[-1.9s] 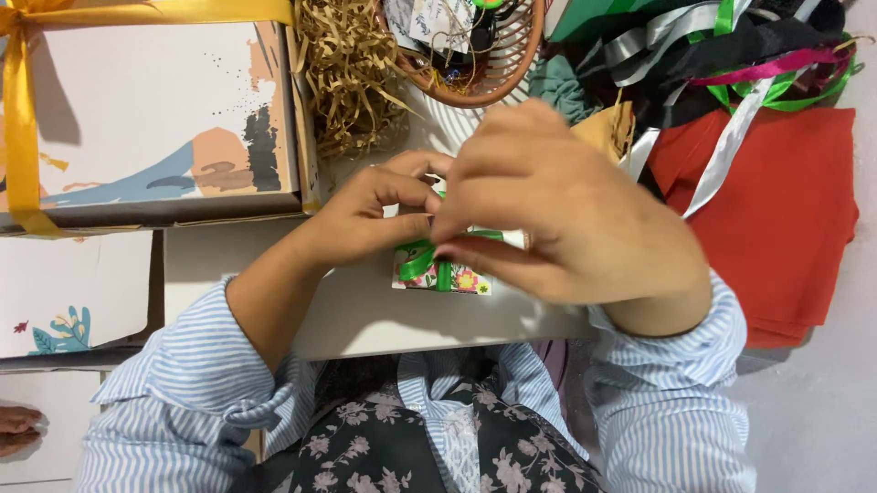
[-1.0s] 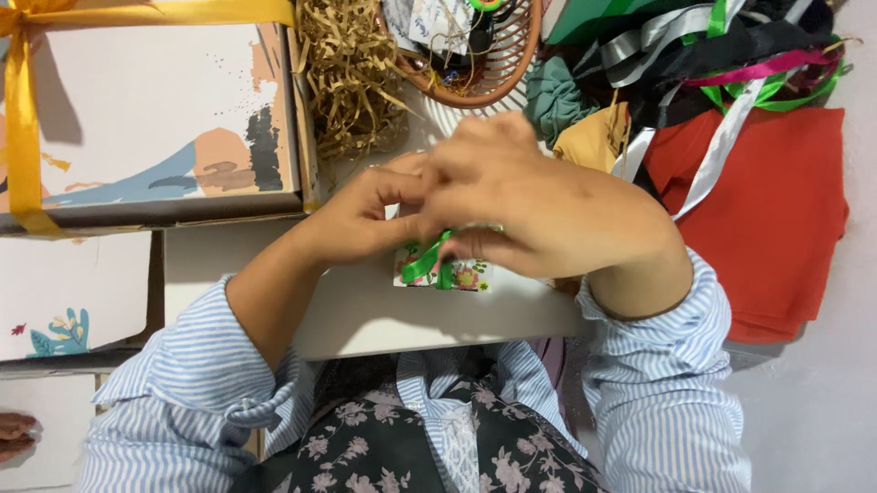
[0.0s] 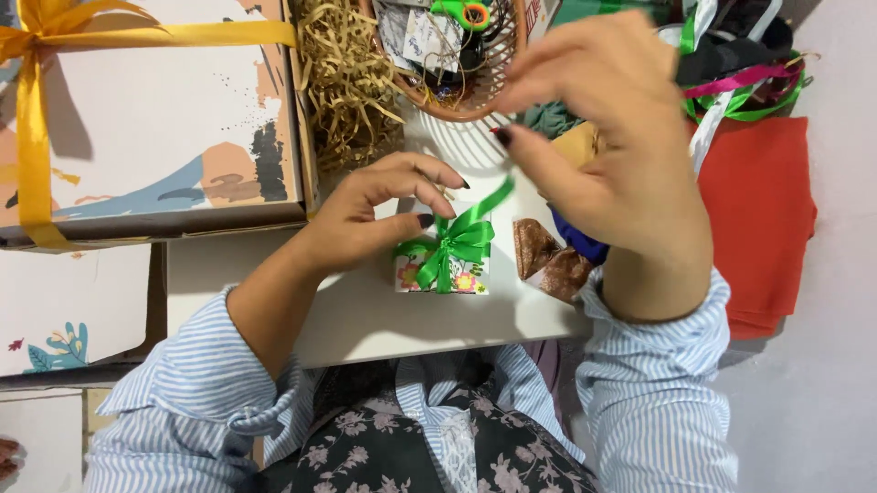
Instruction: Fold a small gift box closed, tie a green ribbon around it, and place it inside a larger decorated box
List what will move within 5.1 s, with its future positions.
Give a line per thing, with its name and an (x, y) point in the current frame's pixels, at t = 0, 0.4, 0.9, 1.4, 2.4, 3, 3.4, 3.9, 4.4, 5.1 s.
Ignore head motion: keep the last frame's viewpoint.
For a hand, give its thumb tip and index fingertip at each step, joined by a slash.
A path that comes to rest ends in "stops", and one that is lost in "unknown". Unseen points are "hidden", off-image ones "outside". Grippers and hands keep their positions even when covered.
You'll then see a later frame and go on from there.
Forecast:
small floral gift box: (443, 251) (435, 258) (438, 272) (444, 270) (450, 264) (447, 263) (459, 265) stops
green satin ribbon: (447, 242) (444, 250) (448, 260) (455, 256) (459, 255) (456, 256) (452, 268) (481, 261) (480, 256) (477, 253)
left hand: (434, 222)/(445, 218) (415, 240)/(436, 227) (417, 243)/(427, 214) (450, 273)/(463, 223) (452, 263)/(447, 245) (452, 262)/(446, 244) (417, 232)/(376, 114) (478, 269)/(480, 259) (470, 252)/(464, 266) (466, 247)/(459, 254)
right hand: (505, 119)/(501, 114) (476, 299)/(494, 270) (443, 331)/(479, 261) (501, 273)/(531, 241) (522, 258)/(529, 239) (481, 290)/(502, 266) (528, 273)/(536, 257) (498, 275)/(511, 268) (509, 260)/(510, 271) (504, 263)/(523, 228)

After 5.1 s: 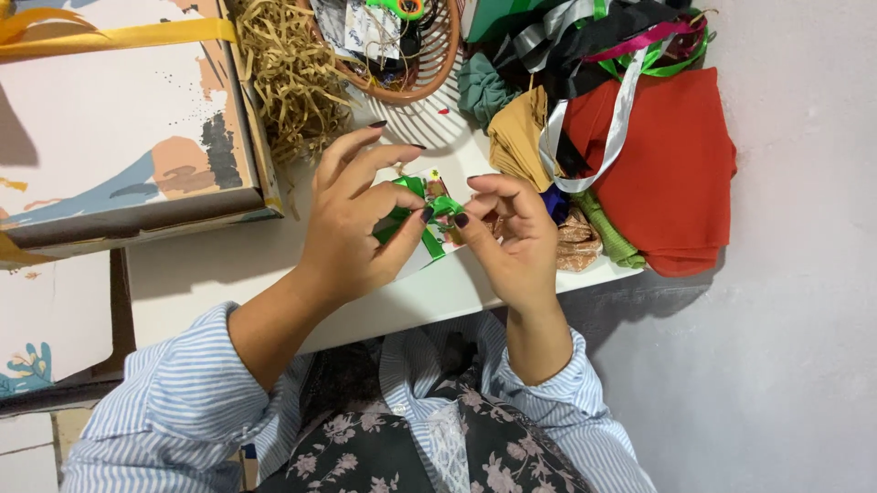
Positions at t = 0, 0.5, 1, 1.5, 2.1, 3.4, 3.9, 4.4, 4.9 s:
small floral gift box: (418, 219) (418, 219) (418, 219) (418, 219) (418, 219) (398, 236) (400, 234) (404, 235) (408, 233)
green satin ribbon: (433, 210) (431, 207) (427, 209) (427, 212) (421, 225) stops
left hand: (421, 203)/(415, 210) (432, 224)/(430, 218) (430, 226)/(429, 230) (426, 233)/(429, 230) (399, 238)/(407, 216) (381, 196)/(381, 192) (361, 199)/(384, 186) (359, 215)/(388, 202) (389, 203)/(391, 215)
right hand: (460, 216)/(474, 183) (462, 220)/(469, 211) (473, 228)/(446, 224) (451, 223)/(461, 226) (476, 227)/(490, 198) (458, 250)/(445, 242) (454, 248)/(434, 241) (454, 235)/(441, 223) (449, 231)/(432, 227)

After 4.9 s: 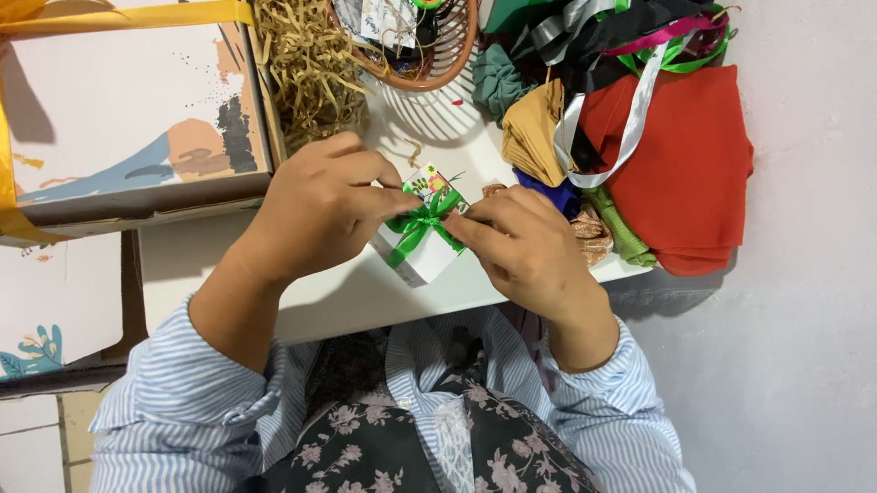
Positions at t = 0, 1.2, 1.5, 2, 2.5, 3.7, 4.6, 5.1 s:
small floral gift box: (422, 225) (422, 226) (423, 224) (423, 224) (414, 262) (409, 271) (413, 257) (405, 245)
green satin ribbon: (428, 216) (431, 214) (433, 217) (424, 216) (415, 256) (408, 264) (413, 251) (404, 239)
left hand: (403, 195)/(405, 207) (408, 188)/(386, 198) (374, 227)/(376, 192) (344, 245)/(344, 233) (350, 276)/(331, 228) (398, 252)/(403, 240) (418, 318)/(365, 212) (424, 302)/(354, 217)
right hand: (462, 225)/(445, 220) (472, 216)/(459, 224) (437, 288)/(518, 190) (410, 294)/(512, 183) (456, 290)/(430, 173) (418, 232)/(412, 210) (464, 284)/(446, 191) (439, 273)/(443, 196)

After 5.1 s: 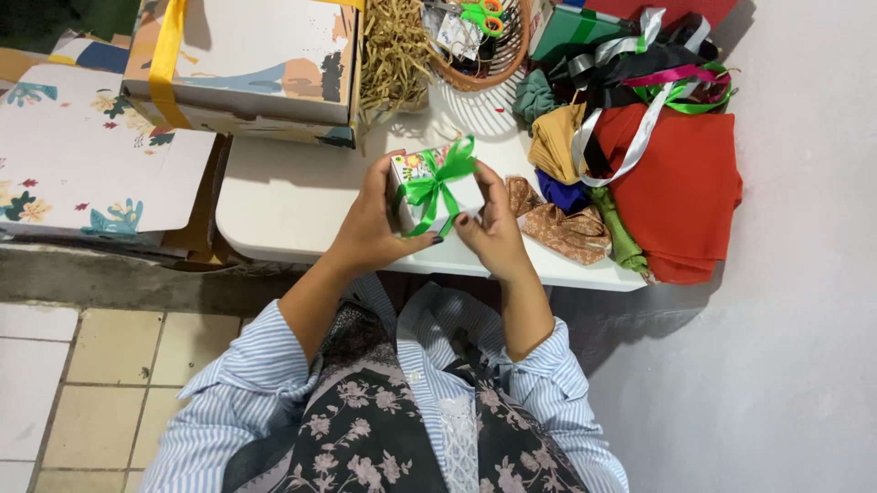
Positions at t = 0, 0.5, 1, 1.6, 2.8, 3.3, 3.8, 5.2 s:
small floral gift box: (437, 189) (452, 181) (501, 151) (506, 112) (506, 112) (506, 112) (512, 111) (470, 163)
green satin ribbon: (438, 181) (457, 170) (509, 137) (513, 100) (513, 100) (513, 100) (519, 104) (476, 160)
large decorated box with yellow ribbon: (247, 51) (247, 51) (247, 51) (247, 51) (309, 183) (383, 193) (390, 193) (424, 193)
left hand: (441, 239)/(405, 152) (452, 267)/(401, 159) (276, 123)/(240, 148) (183, 106)/(137, 151) (212, 280)/(191, 235) (260, 246)/(270, 219) (270, 128)/(286, 106) (352, 182)/(319, 114)
right hand: (459, 215)/(476, 161) (445, 231)/(516, 155) (500, 199)/(546, 118) (450, 158)/(483, 112) (414, 260)/(431, 209) (520, 221)/(528, 189) (510, 157)/(527, 64) (505, 200)/(529, 159)

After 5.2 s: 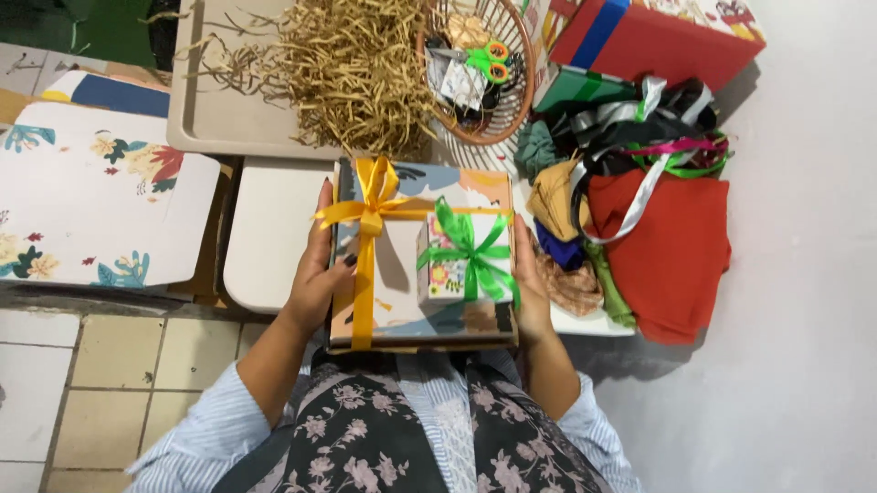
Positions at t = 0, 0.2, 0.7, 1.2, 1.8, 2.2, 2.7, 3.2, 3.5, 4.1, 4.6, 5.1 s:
small floral gift box: (466, 256) (466, 256) (466, 256) (466, 256) (469, 263) (474, 262) (481, 260) stops
green satin ribbon: (471, 255) (471, 255) (471, 255) (471, 255) (469, 253) (477, 253) (487, 254) (498, 250) (494, 250) stops
left hand: (353, 258)/(320, 188) (353, 258)/(322, 191) (362, 268)/(341, 200) (360, 263)/(322, 186) (488, 309)/(444, 194) (489, 329)/(464, 199) (370, 199)/(370, 194) (364, 193)/(369, 184) (381, 216)/(370, 205) (366, 205)/(367, 190) (375, 216)/(373, 205) (370, 215)/(364, 208)
right hand: (501, 265)/(526, 218) (520, 263)/(531, 220) (512, 263)/(524, 219) (504, 261)/(527, 214) (472, 259)/(493, 262) (483, 258)/(482, 237) (479, 318)/(521, 201) (489, 311)/(537, 200) (486, 310)/(534, 199) (486, 311)/(533, 200) (490, 315)/(529, 204) (488, 313)/(534, 208)

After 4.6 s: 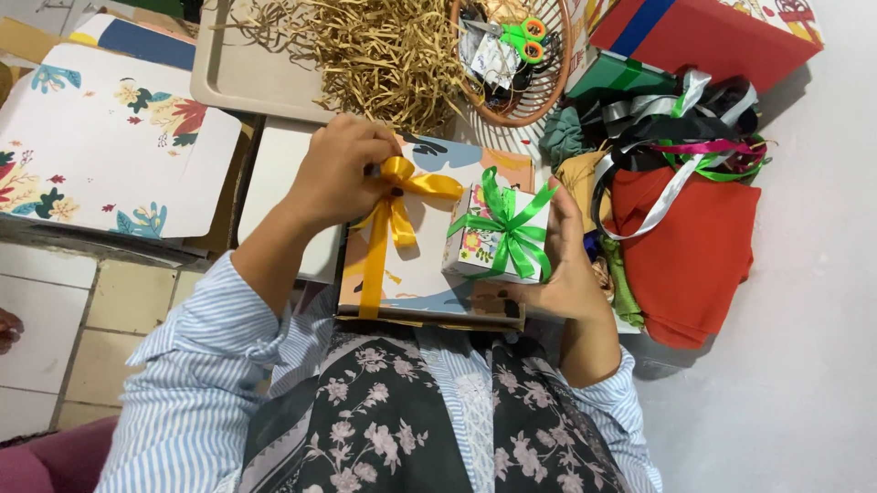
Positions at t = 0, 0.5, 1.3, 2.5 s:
left hand: (392, 182)/(391, 170) (387, 181)/(382, 173) (481, 272)/(463, 145) (426, 339)/(423, 230)
right hand: (498, 292)/(551, 184) (497, 290)/(556, 189) (521, 223)/(525, 208) (478, 290)/(545, 196)

